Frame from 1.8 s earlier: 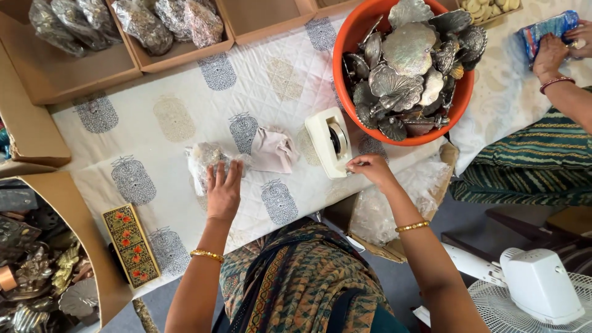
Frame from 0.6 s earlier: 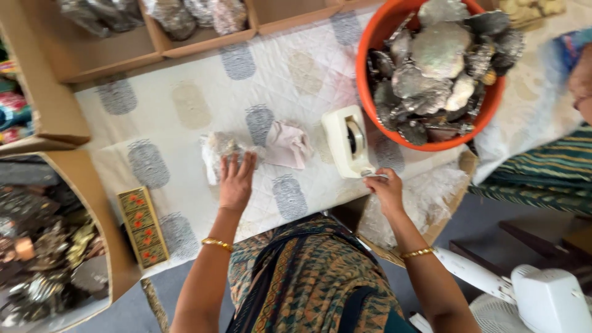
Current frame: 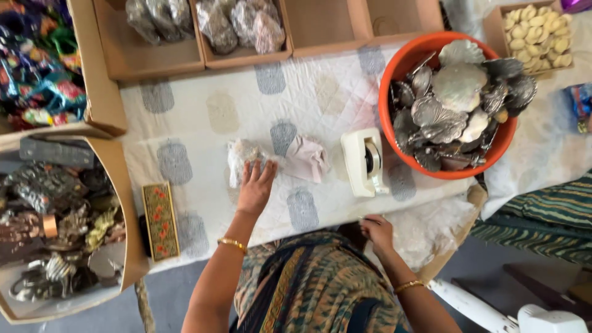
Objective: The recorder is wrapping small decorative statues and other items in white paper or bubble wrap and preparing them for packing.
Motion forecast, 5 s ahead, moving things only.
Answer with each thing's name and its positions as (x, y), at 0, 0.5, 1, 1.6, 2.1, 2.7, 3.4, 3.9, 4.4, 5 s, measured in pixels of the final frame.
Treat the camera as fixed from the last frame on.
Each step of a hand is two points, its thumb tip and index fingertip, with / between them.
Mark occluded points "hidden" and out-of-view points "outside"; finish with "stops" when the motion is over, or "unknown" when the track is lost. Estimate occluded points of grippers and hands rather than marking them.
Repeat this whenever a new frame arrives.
large bubble-wrapped statue: (248, 161) (248, 160) (250, 160) (250, 158) (250, 158) (252, 156) (238, 148) (251, 152) (248, 152) (264, 147)
piece of clear tape: (329, 176) (279, 159) (276, 158) (275, 157) (274, 156) hidden hidden hidden hidden hidden
left hand: (266, 178)/(275, 159) (268, 179)/(274, 161) (269, 180)/(276, 162) (271, 178)/(276, 160) (269, 178)/(277, 161) (268, 178)/(277, 160) (234, 155)/(223, 133) (240, 157)/(235, 141) (260, 175)/(237, 150) (268, 174)/(251, 141)
right hand: (362, 220)/(365, 216) (284, 165)/(282, 155) (280, 159)/(278, 155) (277, 156)/(276, 156) (277, 155)/(276, 156) (282, 144)/(279, 145) (276, 166)/(278, 134) (257, 174)/(257, 138) (255, 169)/(260, 136) (271, 175)/(274, 120)

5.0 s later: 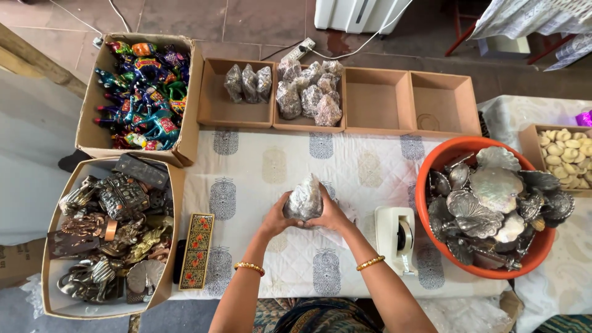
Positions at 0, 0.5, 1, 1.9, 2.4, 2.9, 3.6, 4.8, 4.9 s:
large bubble-wrapped statue: (304, 200) (311, 131) (298, 104) (345, 91) (299, 98) (293, 101) stops
left hand: (301, 225)/(293, 192) (284, 225)/(265, 185) (285, 227)/(266, 187) stops
right hand: (305, 227)/(317, 179) (310, 154)/(327, 111) (302, 125)/(311, 85) (342, 112)/(359, 75) (303, 120)/(312, 81) (296, 125)/(304, 85) (291, 121)/(303, 87) (295, 127)/(302, 88) (295, 127)/(302, 87)

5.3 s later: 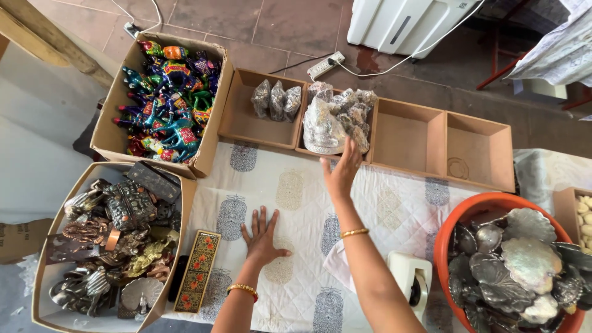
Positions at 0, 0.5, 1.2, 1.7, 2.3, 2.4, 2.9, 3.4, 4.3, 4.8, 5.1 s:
large bubble-wrapped statue: (323, 128) (323, 128) (323, 128) (323, 128) (319, 133) (320, 134) (321, 137) (294, 192) (283, 209) stops
small grey wrapped statue: (335, 127) (335, 127) (335, 127) (335, 127) (335, 127) (335, 127) (335, 127) (335, 127) (335, 127) (322, 118) (320, 119)
left hand: (290, 258)/(275, 211) (292, 255)/(277, 208) (286, 253)/(274, 213) (286, 228)/(272, 190) (321, 136)/(297, 100) (321, 135)/(299, 101) (323, 143)/(312, 117) (296, 200)/(286, 179) (285, 220)/(270, 195) stops
right hand: (317, 161)/(346, 136) (319, 248)/(331, 223) (317, 268)/(327, 240) (311, 279)/(326, 257) (310, 279)/(323, 260) (310, 280)/(323, 261) (309, 279)/(321, 261) (318, 256)/(323, 245) (309, 135)/(301, 111) (307, 137)/(304, 124) (314, 142)/(317, 128)

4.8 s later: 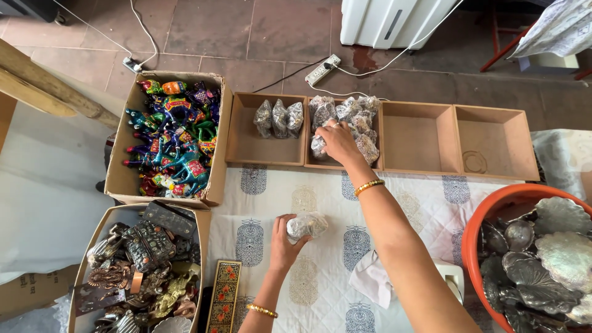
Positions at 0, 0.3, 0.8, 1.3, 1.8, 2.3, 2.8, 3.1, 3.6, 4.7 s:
large bubble-wrapped statue: (307, 227) (306, 227) (308, 225) (309, 225) (309, 225) (281, 140) (325, 79) (324, 84) (324, 89) (316, 87)
small pinkish wrapped statue: (323, 110) (323, 110) (323, 110) (323, 110) (319, 117) (318, 123) (319, 122) (319, 122) (319, 123) (321, 115)
left hand: (312, 237)/(294, 216) (312, 237)/(295, 216) (309, 243)/(293, 217) (312, 242)/(296, 214) (312, 241)/(298, 215) (285, 154)/(262, 139) (332, 89)/(313, 74) (330, 92)/(309, 79) (329, 99)/(306, 80) (307, 114)/(296, 88)
right hand: (322, 149)/(318, 136) (329, 153)/(330, 139) (323, 148)/(322, 128) (322, 117)/(322, 86) (323, 120)/(323, 106) (321, 128)/(321, 118) (329, 125)/(318, 115) (328, 125)/(315, 114) (328, 126)/(320, 122) (314, 111)/(327, 59)

